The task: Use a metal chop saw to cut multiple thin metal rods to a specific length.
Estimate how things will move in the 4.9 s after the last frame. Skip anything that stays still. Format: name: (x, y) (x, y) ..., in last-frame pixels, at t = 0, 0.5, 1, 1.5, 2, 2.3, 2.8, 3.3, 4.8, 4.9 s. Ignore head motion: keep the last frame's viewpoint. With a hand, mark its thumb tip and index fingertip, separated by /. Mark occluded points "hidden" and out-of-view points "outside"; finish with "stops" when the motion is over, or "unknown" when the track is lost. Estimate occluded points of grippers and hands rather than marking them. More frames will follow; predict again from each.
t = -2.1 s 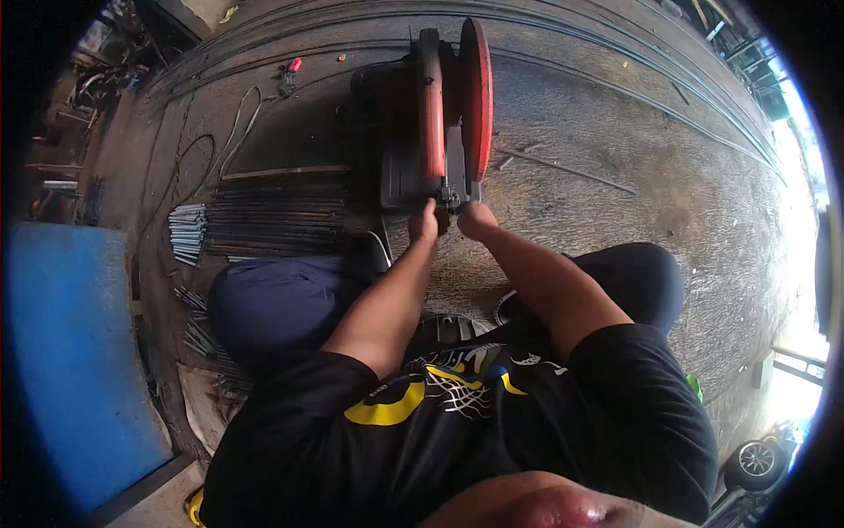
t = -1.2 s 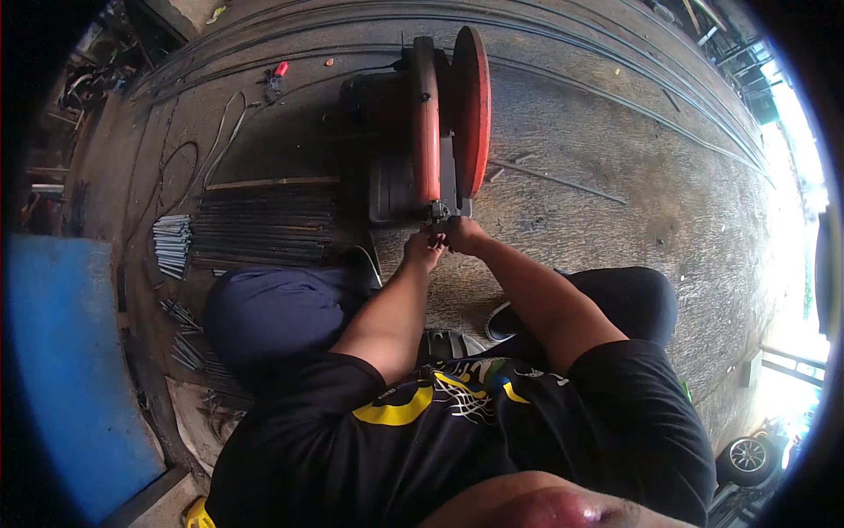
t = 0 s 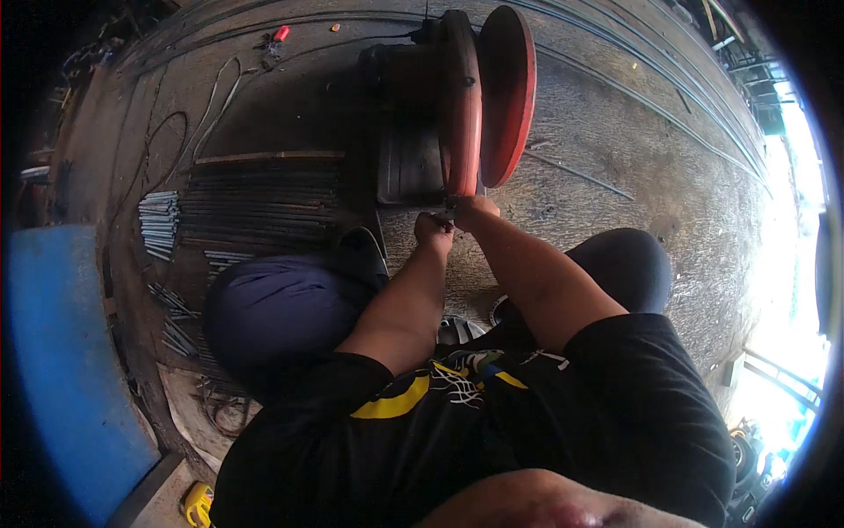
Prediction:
red chop saw: (446, 108) (444, 116) (437, 111) (456, 113) (455, 91) (458, 86) (464, 106) (458, 115) (457, 108) (457, 107)
left hand: (429, 209)/(432, 209) (425, 207)/(431, 209) (411, 190)/(404, 197) (487, 117)/(469, 131) (501, 0)/(494, 12) outside (481, 102)/(434, 53) (475, 134)/(436, 90) (476, 143)/(443, 109) (477, 143)/(443, 109)
right hand: (460, 215)/(467, 213) (463, 221)/(466, 218) (470, 222)/(474, 215) (518, 87)/(514, 80) (500, 6)/outside outside (509, 72)/(529, 60) (498, 106)/(524, 88) (496, 109)/(517, 93) (495, 109)/(516, 93)

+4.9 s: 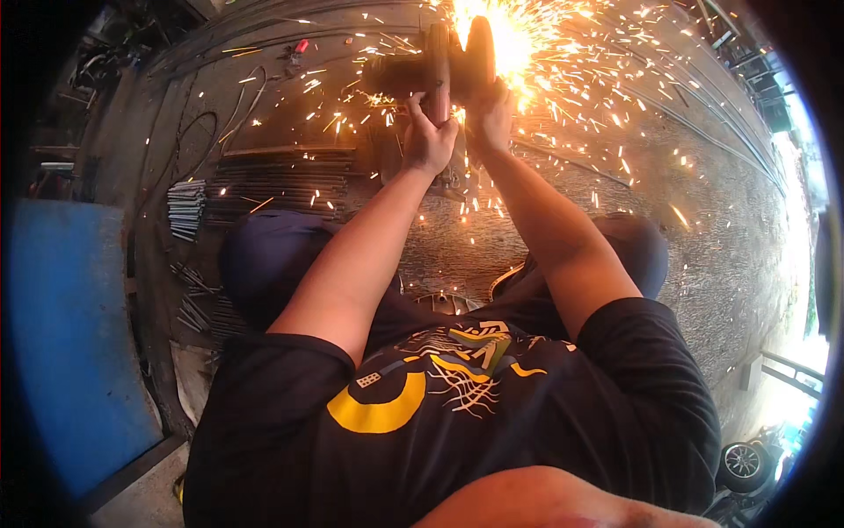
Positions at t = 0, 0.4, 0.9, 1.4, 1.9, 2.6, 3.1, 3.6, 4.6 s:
left hand: (456, 121)/(427, 95) (455, 121)/(424, 97) (452, 123)/(425, 97) (452, 131)/(425, 105) (449, 147)/(421, 122) outside outside (428, 196)/(418, 184) (447, 220)/(424, 192)
right hand: (475, 96)/(492, 81) (474, 99)/(490, 85) (474, 102)/(491, 86) (473, 108)/(492, 91) (471, 120)/(495, 104) (491, 6)/outside (525, 14)/(529, 16) (456, 209)/(468, 198) (455, 202)/(453, 197)

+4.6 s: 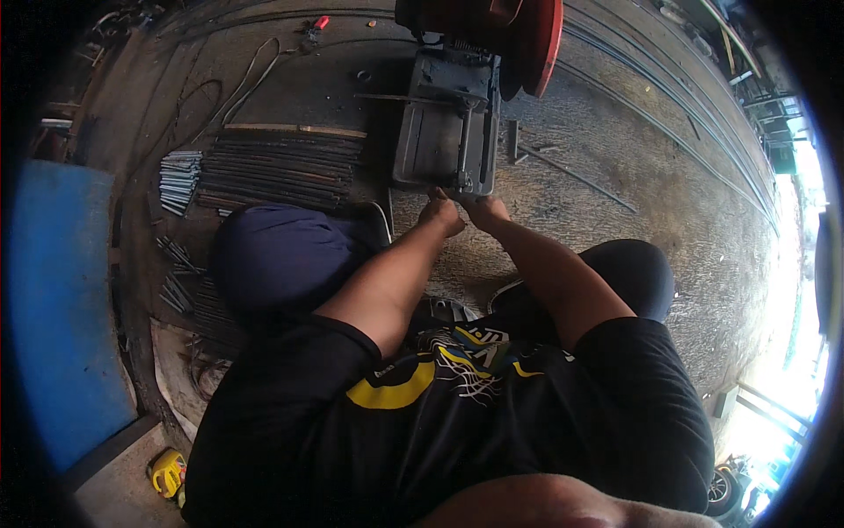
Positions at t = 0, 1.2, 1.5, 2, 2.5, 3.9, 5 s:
left hand: (453, 223)/(433, 190) (458, 233)/(460, 199) (448, 225)/(454, 186) (450, 230)/(457, 209) (444, 237)/(456, 208) (440, 216)/(438, 220) (383, 120)/(388, 124)
right hand: (464, 205)/(462, 199) (491, 226)/(499, 226) (489, 227)/(497, 224) (489, 234)/(497, 232) (490, 232)/(498, 230) (478, 214)/(478, 201) (423, 116)/(415, 114)

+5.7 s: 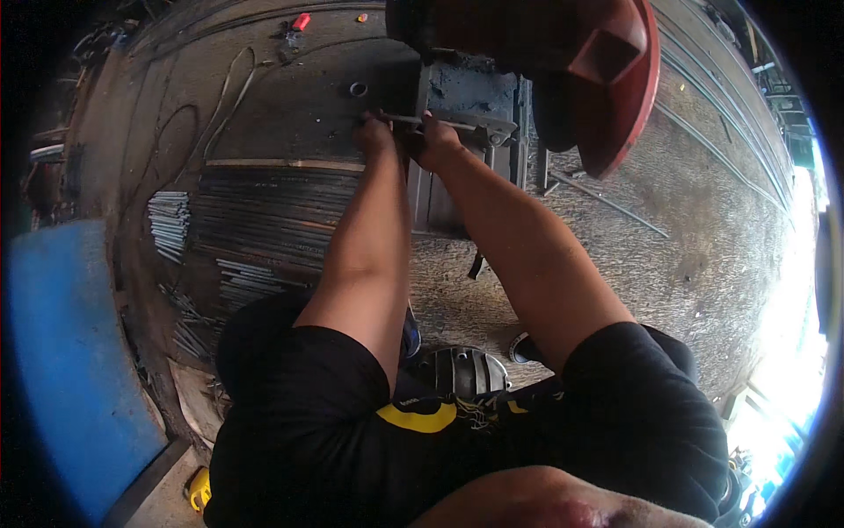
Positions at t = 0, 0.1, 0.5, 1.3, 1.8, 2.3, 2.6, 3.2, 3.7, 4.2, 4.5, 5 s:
red chop saw: (488, 87) (488, 87) (488, 87) (511, 131) (505, 106) (498, 114) stops
thin metal rod: (433, 123) (413, 118) (388, 130) (620, 228) (551, 225) (544, 218) (544, 221) (536, 232) (535, 226) (537, 224) (542, 219) (543, 219)
left hand: (361, 112)/(372, 109) (348, 107)/(358, 105) (384, 111)/(388, 103) (699, 112)/(678, 90) outside outside outside outside outside outside stops
right hand: (427, 111)/(415, 119) (411, 109)/(402, 120) (397, 145)/(411, 140) (636, 217)/(616, 209) (554, 201)/(543, 201) (544, 196)/(530, 197) (542, 198)/(527, 200) (529, 205)/(517, 213) (528, 199)/(519, 207) (523, 200)/(524, 210) (532, 195)/(528, 205) (534, 197)/(526, 201)

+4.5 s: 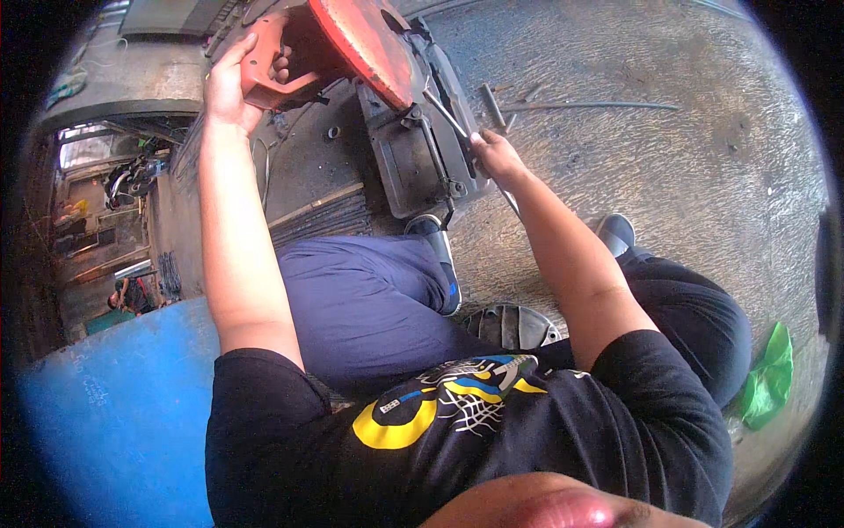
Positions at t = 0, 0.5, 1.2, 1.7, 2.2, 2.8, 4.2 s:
thin metal rod: (481, 153) (482, 154) (487, 138) (523, 59) (509, 62) stops
right hand: (467, 139)/(472, 148) (468, 139)/(468, 146) (469, 139)/(479, 128) (488, 62)/(498, 59) (477, 67)/(484, 61) (472, 64)/(480, 58) (470, 64)/(481, 59)

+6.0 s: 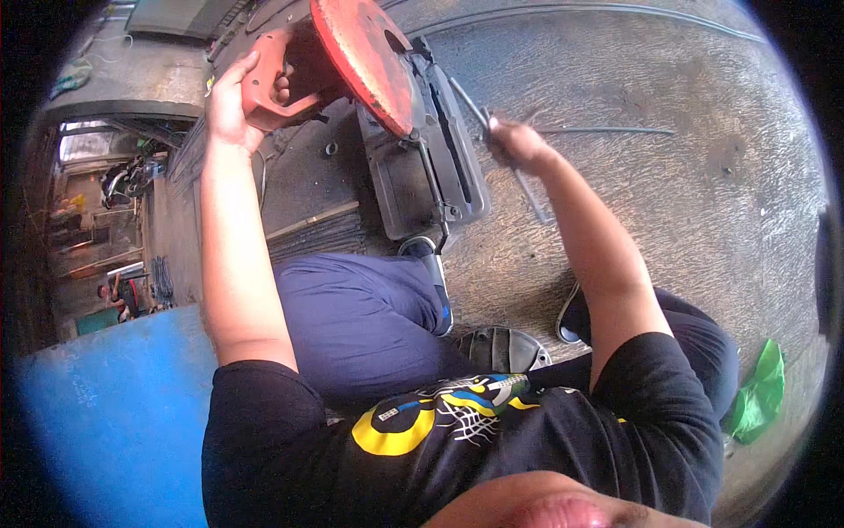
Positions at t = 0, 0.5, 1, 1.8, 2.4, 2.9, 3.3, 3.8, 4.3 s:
thin metal rod: (501, 145) (471, 187) (473, 185) (476, 175) (476, 177) (473, 178) (475, 177) (474, 175) (474, 170)
right hand: (487, 118)/(487, 136) (460, 157)/(458, 177) (456, 159)/(458, 172) (455, 150)/(459, 162) (452, 153)/(460, 162) (452, 146)/(451, 159) (447, 151)/(455, 157) (446, 145)/(451, 153) (447, 146)/(455, 145)

